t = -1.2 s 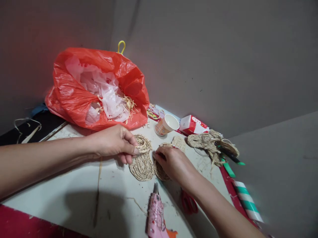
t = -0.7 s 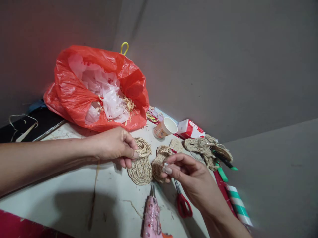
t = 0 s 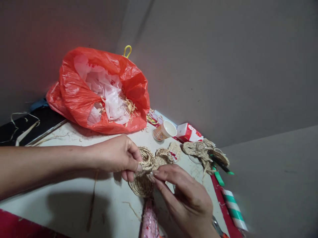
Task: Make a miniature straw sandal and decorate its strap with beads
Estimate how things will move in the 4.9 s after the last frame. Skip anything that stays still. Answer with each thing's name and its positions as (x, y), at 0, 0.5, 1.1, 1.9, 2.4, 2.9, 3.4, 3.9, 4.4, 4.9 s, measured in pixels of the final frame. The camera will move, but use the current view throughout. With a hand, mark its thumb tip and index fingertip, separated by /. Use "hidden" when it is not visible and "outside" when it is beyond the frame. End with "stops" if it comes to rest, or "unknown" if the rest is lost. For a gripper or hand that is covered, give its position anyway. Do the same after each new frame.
miniature straw sandal with pale beads: (142, 173) (141, 176) (140, 179) (139, 181) (140, 181) (141, 181) stops
small pearly bead: (152, 174) (146, 168) (145, 170) (145, 173) (147, 173) (146, 176) (147, 176) (150, 177) stops
left hand: (143, 171)/(139, 169) (142, 173)/(139, 172) (142, 174)/(141, 174) (141, 178)/(139, 177) (143, 179)/(142, 177) (143, 181)/(141, 179) (143, 183)/(143, 181) (144, 183)/(143, 183) stops
right hand: (157, 178)/(154, 179) (156, 175)/(149, 173) (152, 172)/(147, 176) (152, 175)/(148, 179) (151, 177)/(151, 181) (154, 183)/(147, 182) (152, 181)/(149, 181) (155, 186)/(152, 183) (154, 185)/(150, 183) (154, 184)/(152, 185)

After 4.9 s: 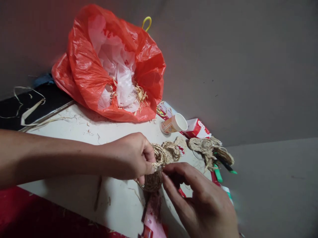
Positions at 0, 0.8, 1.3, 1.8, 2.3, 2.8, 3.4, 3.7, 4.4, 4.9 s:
miniature straw sandal with pale beads: (154, 171) (153, 171) (154, 172) (153, 172) (152, 172) (158, 171) (164, 169) (163, 165) (166, 171) (161, 176)
left hand: (153, 173)/(151, 174) (155, 173)/(154, 174) (154, 176)/(153, 176) (153, 173)/(149, 173) (151, 171)/(149, 169) (163, 169)/(153, 169) (167, 167)/(155, 163) (169, 168)/(156, 165) (171, 170)/(157, 165) (171, 169)/(164, 157)
right hand: (165, 175)/(163, 176) (163, 170)/(165, 173) (161, 172)/(163, 182) (164, 174)/(159, 183) (163, 174)/(157, 179) (167, 177)/(160, 181) (175, 179)/(177, 167) (167, 181)/(166, 162) (173, 176)/(186, 156) (168, 167)/(163, 161)

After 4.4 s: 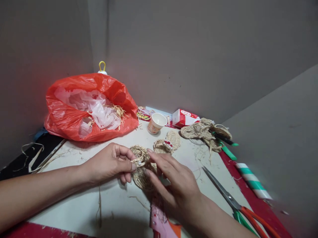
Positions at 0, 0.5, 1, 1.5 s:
left hand: (143, 167)/(137, 167) (141, 167)/(138, 159) (137, 162)/(139, 163) (138, 170)/(136, 163)
right hand: (152, 173)/(147, 152) (147, 166)/(141, 163) (152, 164)/(146, 160) (151, 165)/(145, 160)

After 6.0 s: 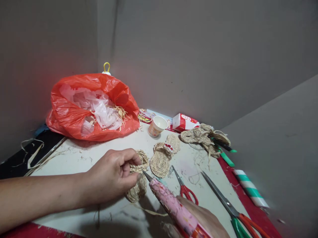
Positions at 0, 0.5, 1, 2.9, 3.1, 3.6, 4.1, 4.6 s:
miniature straw sandal with pale beads: (138, 177) (136, 173) (135, 173) (133, 178) stops
left hand: (134, 175)/(137, 171) (135, 171)/(136, 165) (133, 167)/(135, 163) (132, 171)/(136, 167) stops

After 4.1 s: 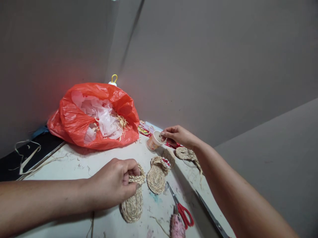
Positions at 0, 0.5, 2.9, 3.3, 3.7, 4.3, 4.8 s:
miniature straw sandal with pale beads: (133, 194) (133, 193) (150, 203) (159, 206) (157, 205) (159, 208) (157, 208)
left hand: (134, 186)/(137, 182) (134, 186)/(137, 181) (145, 194)/(144, 184) (153, 190)/(148, 176) (157, 191)/(149, 194) (158, 183)/(149, 196) (157, 200)/(147, 205)
right hand: (159, 134)/(161, 140) (162, 132)/(164, 136) (165, 180)/(147, 179) (168, 178)/(149, 182) (166, 179)/(154, 193) (166, 179)/(160, 198) (164, 179)/(160, 200)

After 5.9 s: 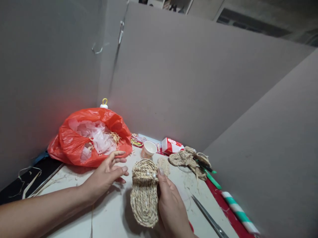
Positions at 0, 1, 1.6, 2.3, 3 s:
miniature straw sandal with pale beads: (145, 192) (124, 184) (121, 171) (121, 174) (121, 175)
left hand: (128, 164)/(125, 158) (117, 155)/(139, 179) (117, 153)/(131, 166) (118, 154)/(131, 170) (117, 153)/(131, 170)
right hand: (159, 170)/(151, 169) (145, 171)/(135, 167) (209, 167)/(193, 165) (164, 144)/(165, 146) (147, 152)/(147, 150)

